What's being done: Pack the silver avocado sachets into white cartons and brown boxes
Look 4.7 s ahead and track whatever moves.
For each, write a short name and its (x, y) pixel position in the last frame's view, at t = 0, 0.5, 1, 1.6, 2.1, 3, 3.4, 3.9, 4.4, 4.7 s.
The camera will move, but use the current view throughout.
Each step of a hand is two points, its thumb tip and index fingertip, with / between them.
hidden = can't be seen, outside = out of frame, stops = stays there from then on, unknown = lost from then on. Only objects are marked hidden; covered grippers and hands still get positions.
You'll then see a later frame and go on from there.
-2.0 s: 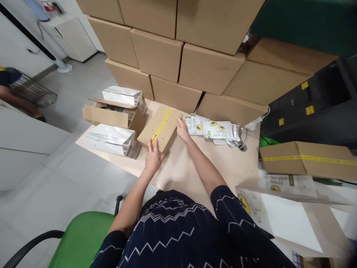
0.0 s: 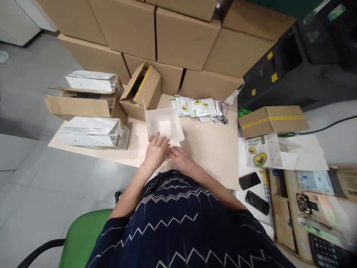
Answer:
white avocado-print carton: (163, 129) (163, 131) (169, 143) (171, 145) (171, 143) (172, 141) (173, 141) (173, 139) stops
silver avocado sachet: (203, 107) (203, 107) (203, 107) (203, 107) (202, 107) (189, 125) (179, 139) (172, 151) (170, 158) (172, 158)
left hand: (168, 145)/(170, 140) (164, 152)/(162, 146) (166, 162)/(165, 166) (166, 164)/(168, 166) (167, 164)/(169, 165) (170, 162)/(170, 163) (172, 162)/(172, 162) (172, 162)/(171, 161) (168, 159)/(165, 151) (168, 160)/(169, 155)
right hand: (170, 158)/(165, 153) (173, 151)/(170, 137) (177, 146)/(176, 133) (172, 127)/(174, 127) (199, 114)/(200, 105) unknown

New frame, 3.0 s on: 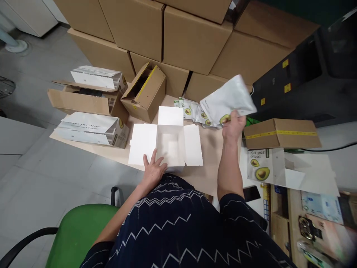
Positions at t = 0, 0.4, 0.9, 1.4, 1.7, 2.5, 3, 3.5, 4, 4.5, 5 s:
silver avocado sachet: (189, 131) (176, 145) (169, 155) (166, 163) (168, 163) (172, 162) (172, 162) (172, 162) (172, 162) hidden hidden
silver avocado sachet: hidden (207, 117) (207, 117) (207, 117) (207, 117) (208, 114) (208, 125) (203, 142) (214, 125) (170, 148) (165, 155)
left hand: (166, 167)/(166, 168) (167, 167)/(167, 167) (167, 167)/(167, 166) (163, 164)/(162, 155) (164, 164)/(166, 159) stops

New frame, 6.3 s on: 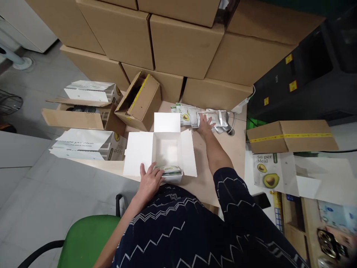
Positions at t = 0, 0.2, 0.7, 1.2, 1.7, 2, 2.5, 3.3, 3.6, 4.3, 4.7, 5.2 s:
silver avocado sachet: (210, 119) (207, 121) (209, 134) (198, 150) (174, 147) (163, 128) (167, 151) (167, 169) (170, 170) (171, 167) stops
silver avocado sachet: hidden hidden hidden (213, 120) (213, 120) (213, 120) (213, 120) (213, 120) (213, 120) (213, 120) (211, 121) (209, 132)
right hand: (198, 129)/(202, 114) (200, 131)/(199, 120) (207, 140)/(207, 136) (198, 147)/(197, 147) (190, 149)/(187, 145) (181, 141)/(178, 135) (183, 151)/(186, 149) (169, 168)/(167, 170) (164, 170)/(165, 172) (206, 116)/(211, 113) (199, 124)/(211, 117) (212, 135)/(212, 129)

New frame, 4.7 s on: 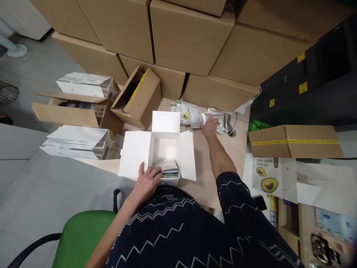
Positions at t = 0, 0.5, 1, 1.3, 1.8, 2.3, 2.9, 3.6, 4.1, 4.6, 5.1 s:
silver avocado sachet: (213, 121) (210, 134) (183, 131) (174, 144) (166, 163) (167, 167) (167, 168) (167, 168) (167, 168) (167, 168) hidden
silver avocado sachet: hidden hidden hidden (215, 124) (215, 124) (215, 124) (219, 119) (213, 122) (213, 138) (167, 139) (164, 157)
right hand: (200, 124)/(212, 117) (213, 138)/(213, 131) (189, 151)/(190, 140) (177, 150)/(180, 144) (169, 162)/(165, 164) (162, 168)/(165, 169) (209, 119)/(214, 117) (201, 129)/(209, 123) (215, 145)/(216, 141) (176, 152)/(177, 143) (173, 160)/(167, 156)

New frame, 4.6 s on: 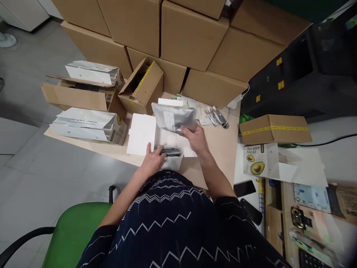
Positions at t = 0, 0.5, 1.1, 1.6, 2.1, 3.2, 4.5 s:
silver avocado sachet: (174, 118) (168, 140) (168, 147) (172, 148) (172, 145) (172, 149) (173, 149)
silver avocado sachet: (216, 117) (216, 117) (216, 117) (216, 117) (217, 111) (211, 138) (184, 124)
left hand: (164, 159)/(165, 157) (164, 160)/(165, 156) (162, 151)/(166, 145) (163, 146)/(169, 138) (162, 147)/(169, 146) stops
right hand: (182, 127)/(182, 122) (176, 142)/(170, 140) (171, 148)/(166, 146) (172, 149)/(170, 149) (210, 116)/(220, 109) (211, 140)/(211, 136) (192, 124)/(191, 120)

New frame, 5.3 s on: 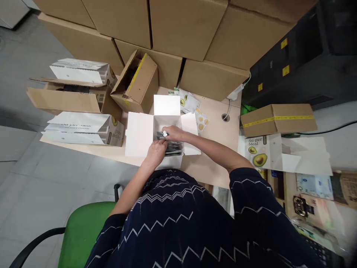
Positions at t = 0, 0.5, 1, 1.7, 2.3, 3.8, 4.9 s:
silver avocado sachet: (164, 135) (171, 143) (171, 138) (172, 140) (172, 138) hidden hidden
silver sachet with yellow dots: (201, 121) (201, 121) (198, 119) (212, 120) (173, 115) (170, 139) hidden
left hand: (163, 146)/(166, 146) (166, 145)/(169, 133) (167, 146)/(169, 134) (168, 146)/(169, 133) stops
right hand: (166, 137)/(163, 134) (170, 139)/(163, 127) (192, 126)/(199, 116) (217, 125)/(216, 122) (184, 120)/(181, 118) (169, 139)/(165, 139) (194, 116)/(193, 110)

